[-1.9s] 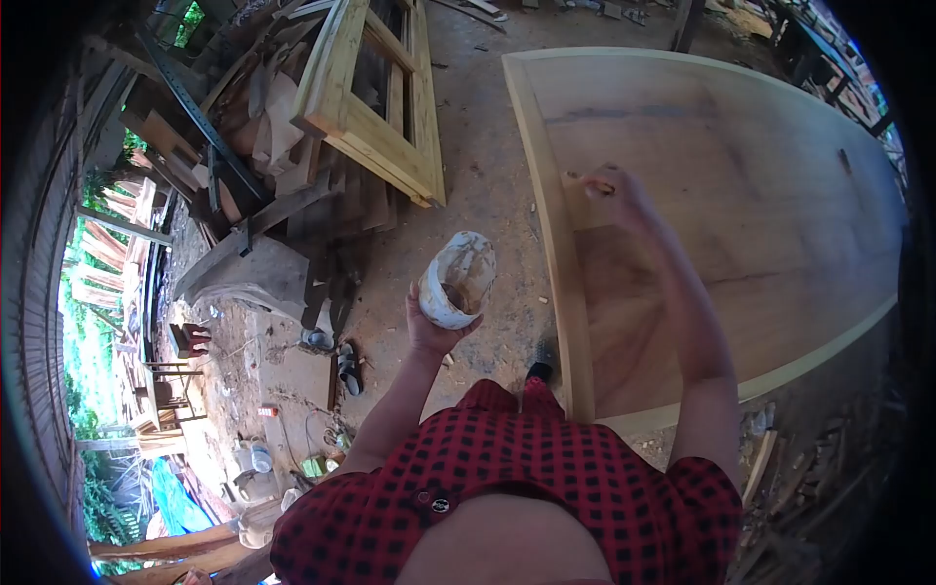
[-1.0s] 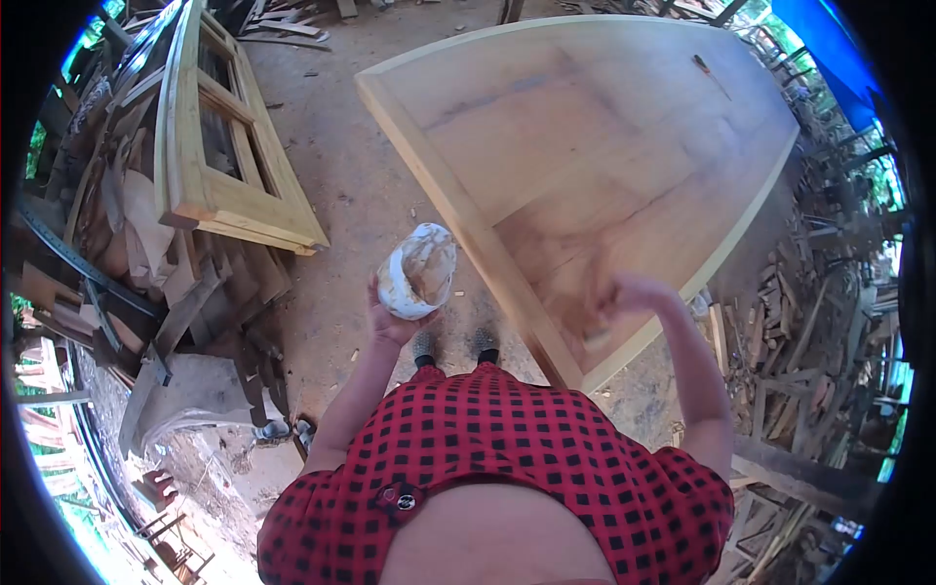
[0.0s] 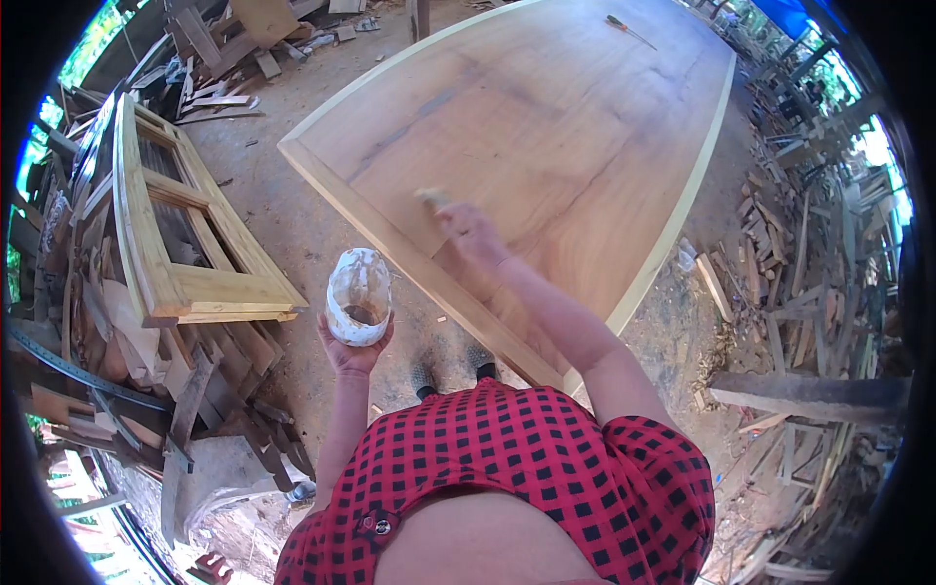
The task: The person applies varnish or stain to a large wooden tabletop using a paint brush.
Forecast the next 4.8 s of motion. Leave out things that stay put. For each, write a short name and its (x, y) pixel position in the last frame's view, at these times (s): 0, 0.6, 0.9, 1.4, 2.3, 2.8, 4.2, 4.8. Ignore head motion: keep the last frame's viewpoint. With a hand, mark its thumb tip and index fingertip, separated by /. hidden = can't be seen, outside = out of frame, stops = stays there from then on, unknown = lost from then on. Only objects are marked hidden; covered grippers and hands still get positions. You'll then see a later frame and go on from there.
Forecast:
white plastic varnish container: (358, 297) (363, 297) (360, 291) (358, 304) (349, 316) (352, 316) (298, 363) (326, 344)
wooden-handled paint brush: (436, 205) (667, 238) (469, 249) (630, 262) (500, 331) (479, 335) (392, 306) (372, 287)
left hand: (319, 314)/(355, 295) (323, 314)/(362, 295) (321, 308)/(357, 289) (318, 320)/(356, 301) (313, 332)/(348, 315) (313, 330)/(351, 313) (270, 385)/(298, 362) (291, 359)/(324, 341)
right hand: (444, 223)/(441, 215) (665, 239)/(670, 238) (479, 276)/(481, 269) (632, 269)/(631, 267) (524, 351)/(516, 345) (481, 324)/(477, 322) (400, 337)/(400, 332) (391, 315)/(385, 309)

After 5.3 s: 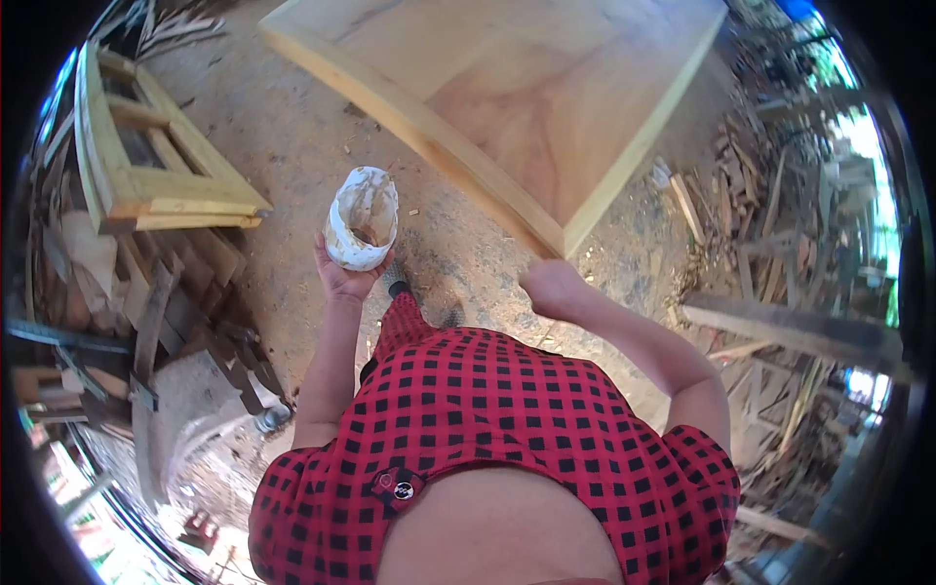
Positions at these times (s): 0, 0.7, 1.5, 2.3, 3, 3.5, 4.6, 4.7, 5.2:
white plastic varnish container: (361, 219) (443, 242) (517, 172) (607, 165) (613, 165) (631, 162) (602, 180) (595, 182) (536, 200)
wooden-handled paint brush: (535, 263) (605, 299) (612, 238) (659, 163) (663, 169) (613, 225) (667, 142) (681, 131) (619, 227)
left hand: (317, 233)/(358, 221) (400, 249)/(442, 238) (487, 163)/(514, 174) (608, 168)/(602, 161) (622, 170)/(603, 160) (638, 163)/(623, 159) (608, 183)/(592, 172) (600, 186)/(584, 174) (523, 214)/(524, 191)
right hand: (539, 294)/(535, 292) (623, 304)/(619, 300) (637, 249)/(632, 243) (669, 178)/(663, 175) (670, 179)/(666, 174) (624, 226)/(618, 220) (677, 155)/(673, 151) (688, 145)/(684, 141) (638, 232)/(632, 228)

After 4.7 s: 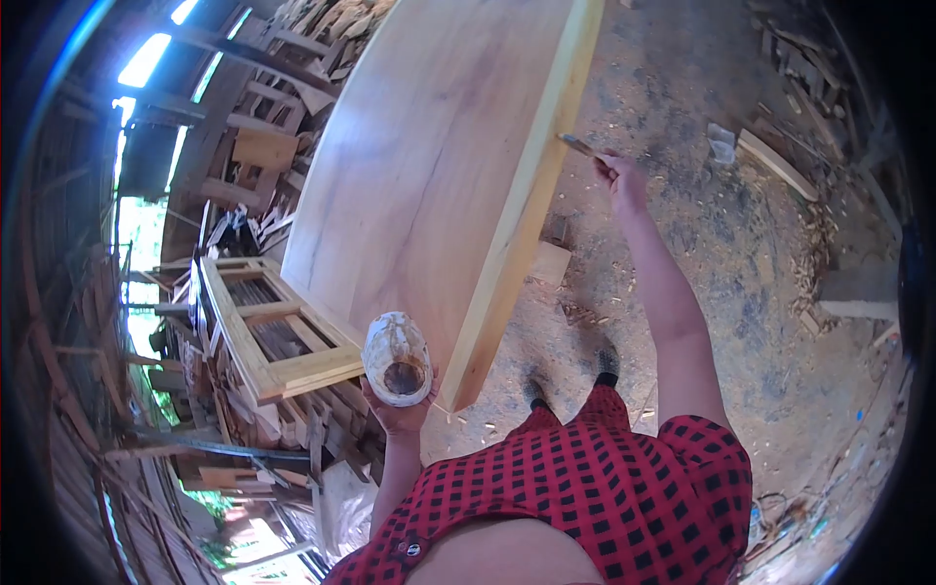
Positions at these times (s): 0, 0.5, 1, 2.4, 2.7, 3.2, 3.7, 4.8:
white plastic varnish container: (396, 358) (370, 387) (342, 447) (305, 387) (299, 368) (288, 363) (291, 356) (294, 364)
wooden-handled paint brush: (584, 148) (475, 370) (390, 376) (274, 299) (306, 319) (273, 290) (292, 241) (302, 304)
left hand: (361, 381)/(398, 350) (341, 410)/(372, 378) (327, 466)/(345, 441) (295, 406)/(308, 386) (288, 385)/(302, 367) (278, 377)/(291, 362) (281, 370)/(295, 356) (285, 379)/(299, 365)
right hand: (605, 158)/(602, 153) (505, 365)/(498, 363) (399, 388)/(400, 387) (279, 304)/(279, 299) (307, 324)/(308, 321) (269, 285)/(270, 285) (291, 244)/(294, 240) (309, 323)/(312, 320)

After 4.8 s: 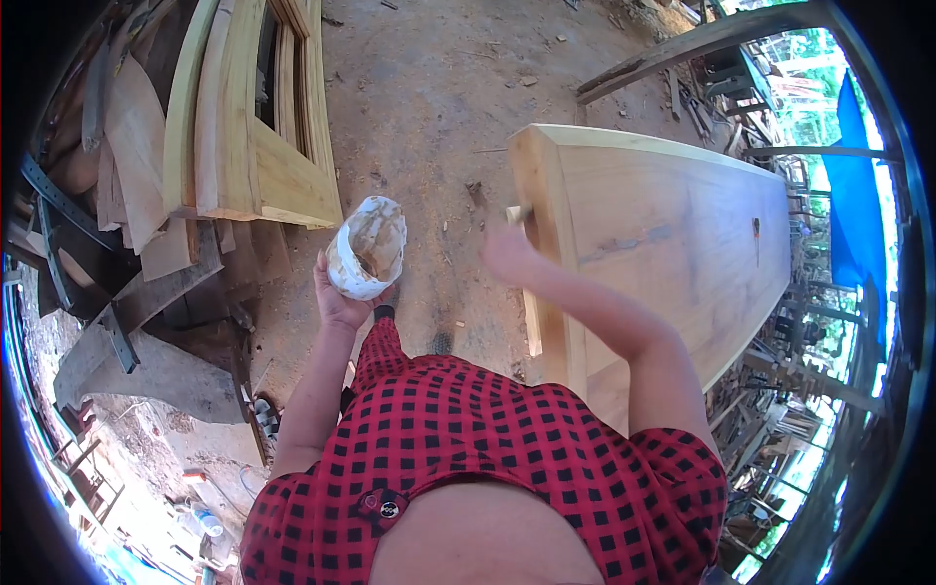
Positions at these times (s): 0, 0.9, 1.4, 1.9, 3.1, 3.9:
white plastic varnish container: (367, 249) (371, 252) (433, 235) (429, 295) (499, 359) (451, 250)
wooden-handled paint brush: (516, 218) (548, 270) (546, 275) (554, 420) (561, 489) (598, 426)
left hand: (318, 255)/(360, 244) (324, 255)/(364, 248) (388, 220)/(422, 226) (393, 283)/(422, 287) (481, 344)/(496, 351) (411, 233)/(445, 245)
right hand: (495, 257)/(497, 255) (524, 309)/(525, 303) (534, 306)/(529, 300) (533, 450)/(530, 446) (539, 498)/(541, 491) (600, 422)/(602, 421)

